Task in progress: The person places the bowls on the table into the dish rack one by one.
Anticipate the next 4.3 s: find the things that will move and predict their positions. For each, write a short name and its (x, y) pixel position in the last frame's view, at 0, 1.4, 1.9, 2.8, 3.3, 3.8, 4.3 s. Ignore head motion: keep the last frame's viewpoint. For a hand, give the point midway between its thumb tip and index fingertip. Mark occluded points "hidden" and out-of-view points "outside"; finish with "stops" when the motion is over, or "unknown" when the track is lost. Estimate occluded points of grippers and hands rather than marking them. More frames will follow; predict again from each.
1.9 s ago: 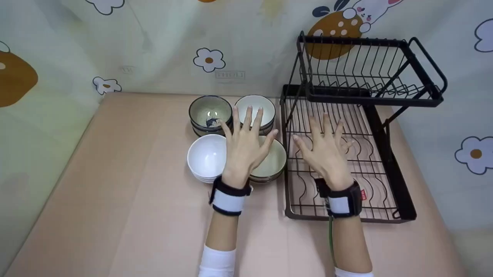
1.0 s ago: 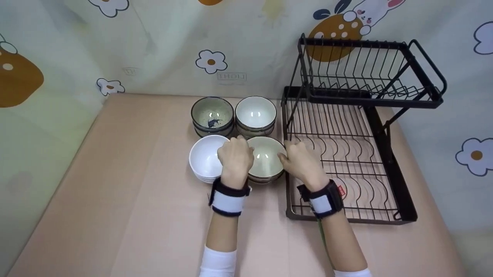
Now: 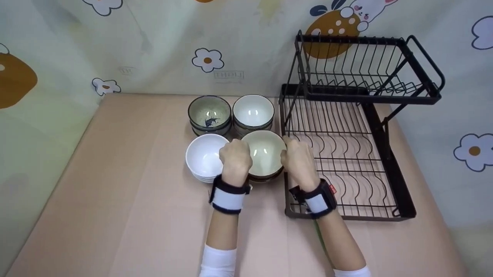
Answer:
pale green ceramic bowl: (263, 154) (289, 142) (298, 144) (322, 130) (330, 128) (334, 123) (331, 112)
left hand: (239, 155) (258, 142) (269, 142) (289, 154) (285, 170) stops
right hand: (282, 148) (310, 137) (314, 137) (340, 125) (348, 123) (344, 115) (322, 113)

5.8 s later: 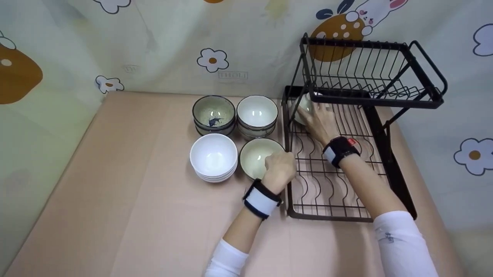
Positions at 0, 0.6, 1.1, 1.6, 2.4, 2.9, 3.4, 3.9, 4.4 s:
right hand: (299, 112) (302, 111) (301, 111) (296, 114) (296, 116) (299, 117) (303, 130) (303, 148) (301, 154)

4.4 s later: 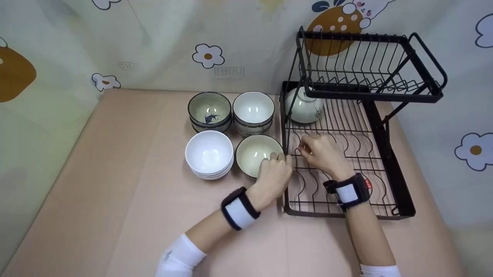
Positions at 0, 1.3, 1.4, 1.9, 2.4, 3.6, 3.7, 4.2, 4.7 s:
pale green ceramic bowl: (259, 155) (260, 151) (260, 148) (282, 146) (299, 143) (329, 128) (331, 128) (346, 121) (351, 111)
left hand: (280, 170) (256, 176) (258, 174) (280, 173) (298, 170) (284, 169) stops
right hand: (298, 151) (300, 140) (303, 137) (302, 136) (309, 138) (344, 122) (346, 121) (357, 112) (347, 110)

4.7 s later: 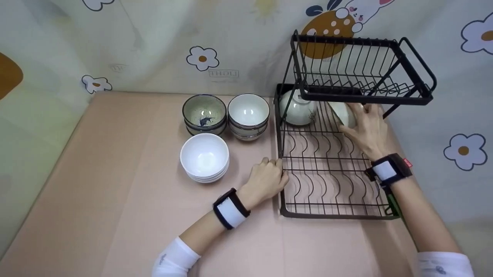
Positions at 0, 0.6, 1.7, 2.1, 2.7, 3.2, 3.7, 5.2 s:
left hand: (280, 170) (280, 171) (281, 170) (281, 170) (280, 171) (280, 170) (281, 170) (251, 128)
right hand: (341, 112) (328, 117) (328, 115) (329, 114) (331, 113) (324, 123) (312, 139) (317, 145)

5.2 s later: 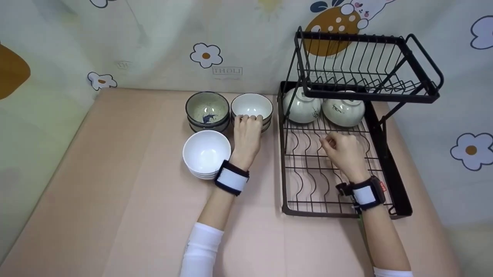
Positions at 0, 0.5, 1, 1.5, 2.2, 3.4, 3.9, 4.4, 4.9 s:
white bowl with flower pattern: (252, 109) (252, 111) (254, 107) (275, 112) (316, 133) (323, 128) (319, 132) (312, 134) (309, 132)
left hand: (254, 126) (253, 126) (255, 126) (272, 135) (307, 154) (288, 155) (281, 163) (284, 165) (285, 166)
right hand: (320, 143) (321, 142) (323, 139) (325, 135) (326, 128) (335, 122) (327, 125) (314, 126) (305, 123)

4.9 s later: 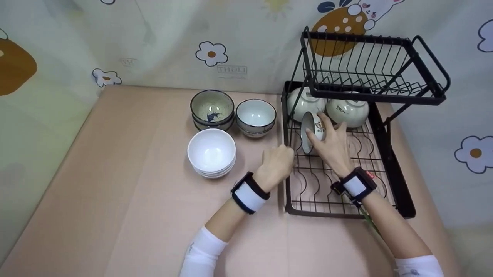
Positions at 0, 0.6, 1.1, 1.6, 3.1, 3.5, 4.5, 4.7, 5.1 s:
pale blue dark-rimmed bowl: (256, 115) (256, 115) (256, 115) (256, 115) (256, 115) (258, 115) (281, 121) (290, 128) (310, 143)
left hand: (289, 166) (290, 166) (289, 165) (288, 165) (260, 131) (261, 130) (268, 144) (274, 150) (291, 164)
right hand: (310, 123) (305, 124) (303, 126) (314, 128) (319, 148) (319, 149) (321, 142) (324, 138) (327, 132)

